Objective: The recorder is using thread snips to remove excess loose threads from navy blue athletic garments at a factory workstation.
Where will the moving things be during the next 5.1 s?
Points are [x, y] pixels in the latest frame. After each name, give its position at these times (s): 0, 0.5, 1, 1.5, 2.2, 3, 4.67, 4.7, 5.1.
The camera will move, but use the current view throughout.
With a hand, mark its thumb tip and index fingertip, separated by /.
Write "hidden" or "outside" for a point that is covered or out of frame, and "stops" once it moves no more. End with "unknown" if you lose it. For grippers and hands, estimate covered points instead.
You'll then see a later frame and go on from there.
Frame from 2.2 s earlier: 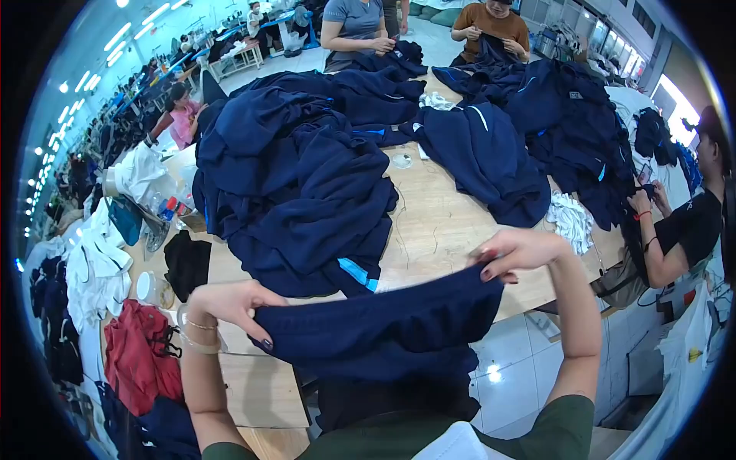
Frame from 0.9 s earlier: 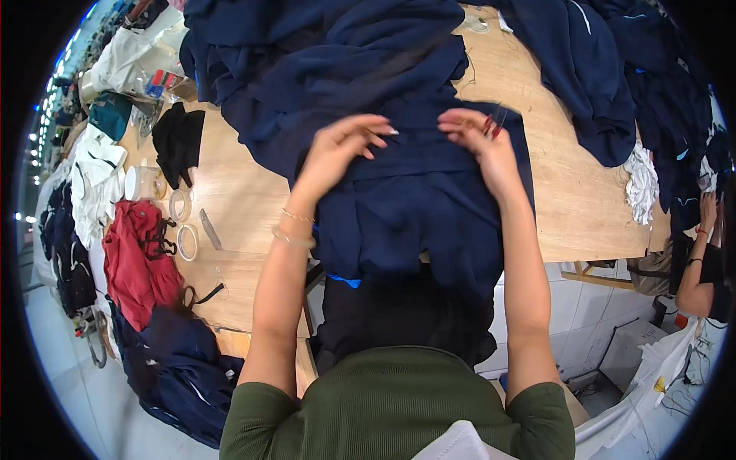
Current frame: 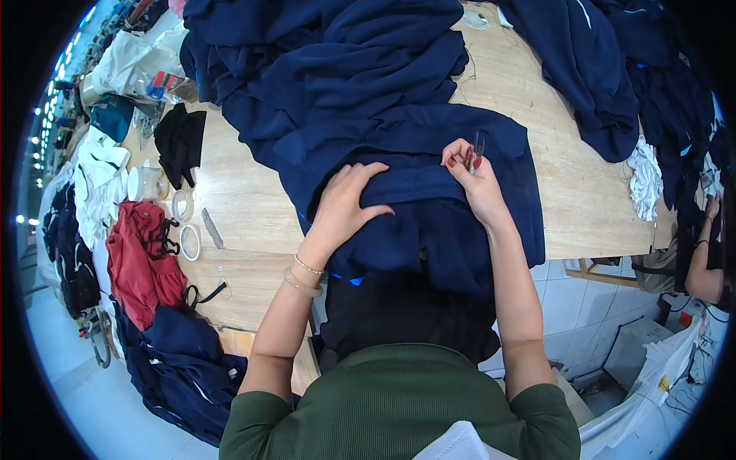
red-handled thread snips: [476, 154] [468, 155] [465, 163] [447, 185] [446, 186] [446, 183] [434, 194] stops
left hand: [388, 208]/[386, 166] [422, 189]/[412, 180] [367, 164]/[361, 168] [345, 159]/[350, 158] [367, 168]/[374, 171] [378, 173]/[376, 174] [398, 182]/[395, 182] stops
right hand: [444, 162]/[444, 164] [440, 157]/[438, 160] [440, 163]/[437, 166] [446, 181]/[435, 171] [443, 184]/[435, 173] [443, 184]/[433, 171] [434, 200]/[449, 192] stops

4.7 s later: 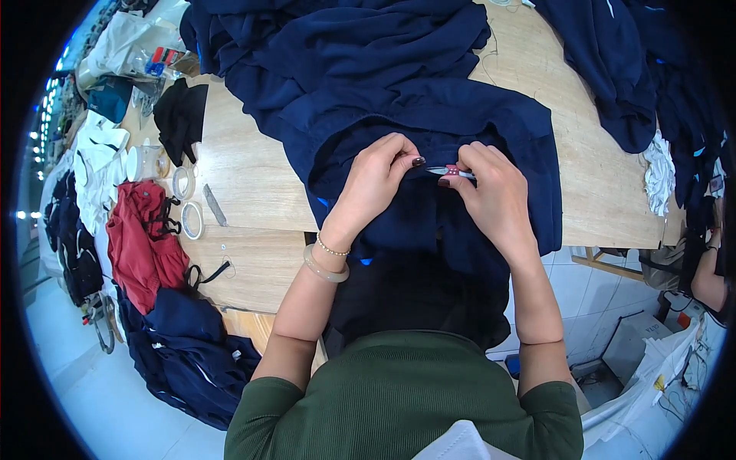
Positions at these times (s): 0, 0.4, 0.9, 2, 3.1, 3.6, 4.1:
red-handled thread snips: [451, 171] [451, 170] [449, 171] [456, 166] [449, 156] [444, 158] [458, 151]
left hand: [412, 157]/[409, 157] [410, 156]/[409, 156] [404, 169]/[399, 164] [403, 152]/[399, 156] [402, 148]/[399, 148] [406, 148]/[403, 149] [387, 132]/[391, 130]
right hand: [451, 177]/[468, 169] [451, 176]/[469, 171] [451, 178]/[468, 172] [457, 177]/[472, 166] [449, 163]/[471, 155] [443, 166]/[463, 158] [458, 165]/[477, 155]

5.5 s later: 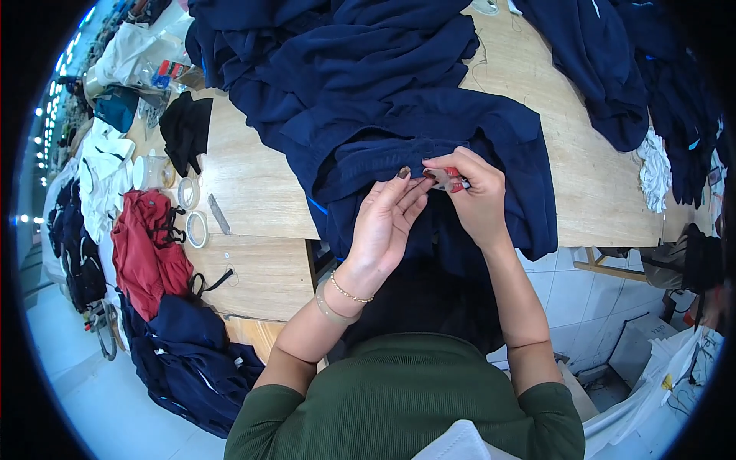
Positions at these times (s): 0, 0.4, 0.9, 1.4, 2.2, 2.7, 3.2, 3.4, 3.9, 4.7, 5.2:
red-handled thread snips: [451, 181] [485, 147] [459, 173] [460, 178] [464, 121] [457, 108] stops
right hand: [440, 170]/[433, 165] [470, 159]/[475, 152] [452, 181]/[465, 164] [451, 187]/[465, 171] [458, 124]/[457, 125] [454, 111]/[450, 118] [457, 110]/[452, 118] stops

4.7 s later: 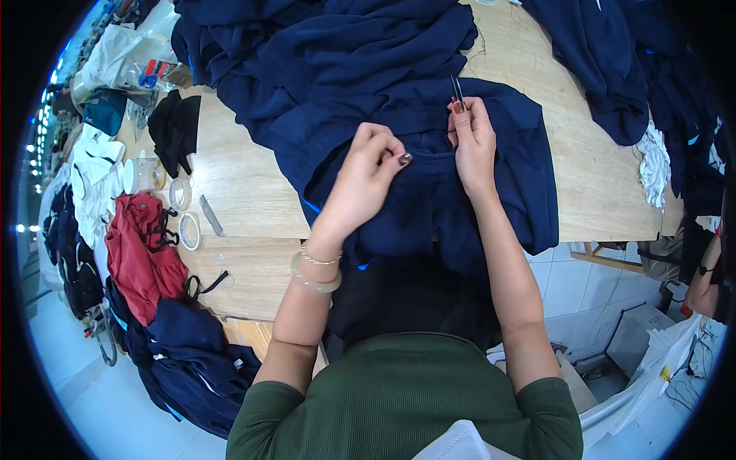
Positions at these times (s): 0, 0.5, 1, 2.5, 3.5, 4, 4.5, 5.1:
red-handled thread snips: [459, 98] [459, 97] [460, 97] [442, 136] stops
left hand: [401, 158]/[396, 156] [410, 162]/[410, 150] [403, 155]/[403, 152] [402, 127]/[400, 128] [399, 122]/[399, 126] [401, 123]/[399, 128] [397, 125]/[397, 129] [389, 121]/[392, 124]
right hand: [457, 102]/[448, 109] [458, 102]/[449, 109] [457, 102]/[449, 109] [446, 143]/[455, 133] [459, 144]/[464, 136] [452, 144]/[456, 135] stops

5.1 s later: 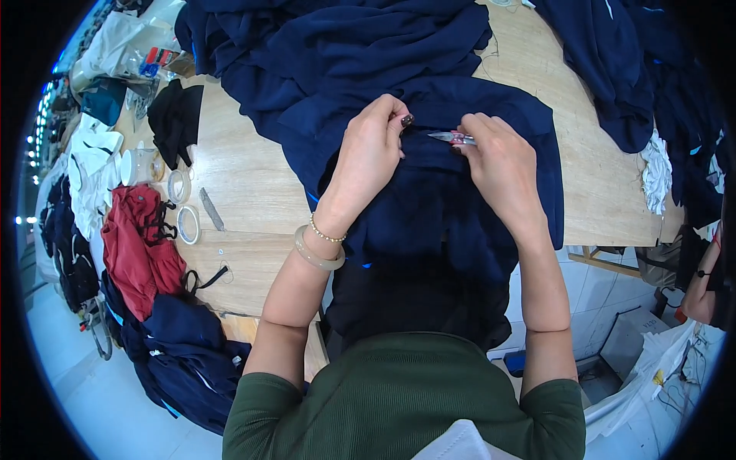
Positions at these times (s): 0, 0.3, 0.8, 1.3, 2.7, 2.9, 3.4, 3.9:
red-handled thread snips: [455, 138] [470, 144] [469, 150] [468, 156] [453, 147] [450, 145] [449, 140] [478, 167]
left hand: [401, 118]/[404, 121] [354, 113]/[366, 103] [397, 147]/[399, 146] [399, 146]/[399, 145] [407, 132]/[405, 133] [407, 131]/[405, 132] [396, 128]/[398, 129] [419, 155]/[424, 144]
right hand: [466, 143]/[469, 137] [475, 150]/[484, 143] [473, 157]/[481, 148] [465, 167]/[475, 154] [455, 155]/[469, 149] [452, 155]/[466, 148] [451, 147]/[461, 140] [469, 169]/[463, 154]

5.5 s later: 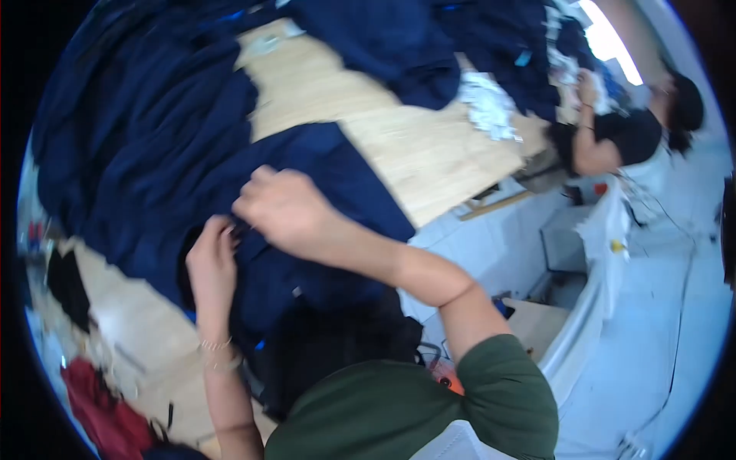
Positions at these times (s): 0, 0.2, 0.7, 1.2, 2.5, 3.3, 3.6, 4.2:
navy blue athletic pants: [293, 282] [304, 268] [300, 279] [296, 278] [280, 251] [281, 255] stops
red-handled thread snips: hidden [260, 189] [259, 212] [251, 202] [292, 193] [305, 193] [297, 198] [301, 203]
left hand: [223, 229]/[230, 221] [212, 239]/[223, 242] [247, 255]/[262, 253] [207, 239]/[218, 224] [237, 209]/[237, 207] [243, 220]/[247, 216] [244, 224]/[249, 223] [244, 226]/[247, 224]
right hand: [260, 220]/[257, 215] [263, 207]/[272, 190] [262, 214]/[260, 211] [256, 205]/[249, 200] [277, 197]/[265, 186] [298, 205]/[312, 187] [289, 212]/[301, 190] [291, 218]/[301, 194]

